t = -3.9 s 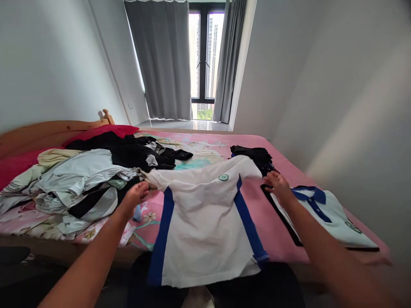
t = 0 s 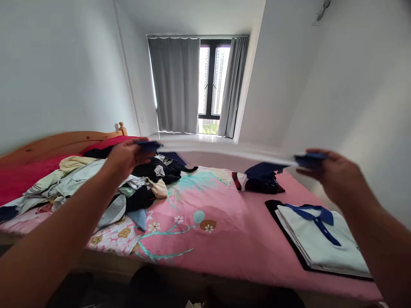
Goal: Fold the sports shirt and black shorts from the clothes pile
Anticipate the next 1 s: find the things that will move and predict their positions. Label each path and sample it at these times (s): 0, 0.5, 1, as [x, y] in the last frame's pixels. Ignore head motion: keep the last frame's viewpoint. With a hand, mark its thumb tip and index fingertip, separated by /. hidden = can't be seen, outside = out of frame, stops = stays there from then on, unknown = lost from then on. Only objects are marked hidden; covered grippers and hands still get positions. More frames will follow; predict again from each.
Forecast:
white sports shirt with blue collar and side panels: [222, 156] [212, 204] [205, 241]

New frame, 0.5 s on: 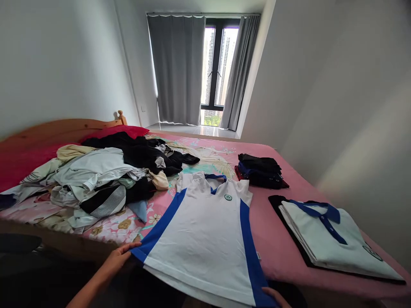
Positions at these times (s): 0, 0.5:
white sports shirt with blue collar and side panels: [217, 200] [207, 236]

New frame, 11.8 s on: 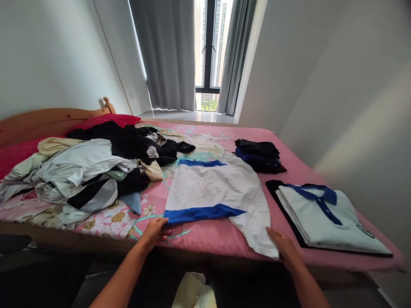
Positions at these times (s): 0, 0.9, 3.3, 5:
white sports shirt with blue collar and side panels: [215, 190] [211, 202] [216, 198] [197, 201]
left hand: [170, 218]/[166, 220] [156, 233]/[152, 229] [266, 243]/[263, 247] unknown
right hand: [266, 229]/[265, 235] [284, 250]/[282, 252] [274, 189]/[274, 194] [243, 199]/[242, 204]

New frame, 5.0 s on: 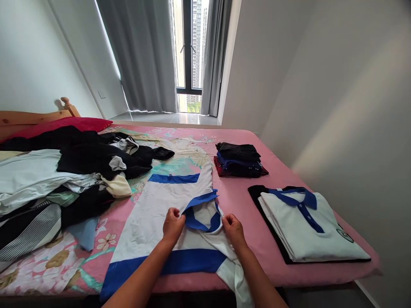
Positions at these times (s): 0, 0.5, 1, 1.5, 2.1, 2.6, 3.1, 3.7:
right hand: [223, 216]/[223, 221] [228, 217]/[225, 213] [229, 215]/[226, 216] [230, 221]/[230, 220] [231, 227]/[229, 219] [228, 212]/[220, 205] [217, 187]/[218, 192] [220, 185]/[223, 187]

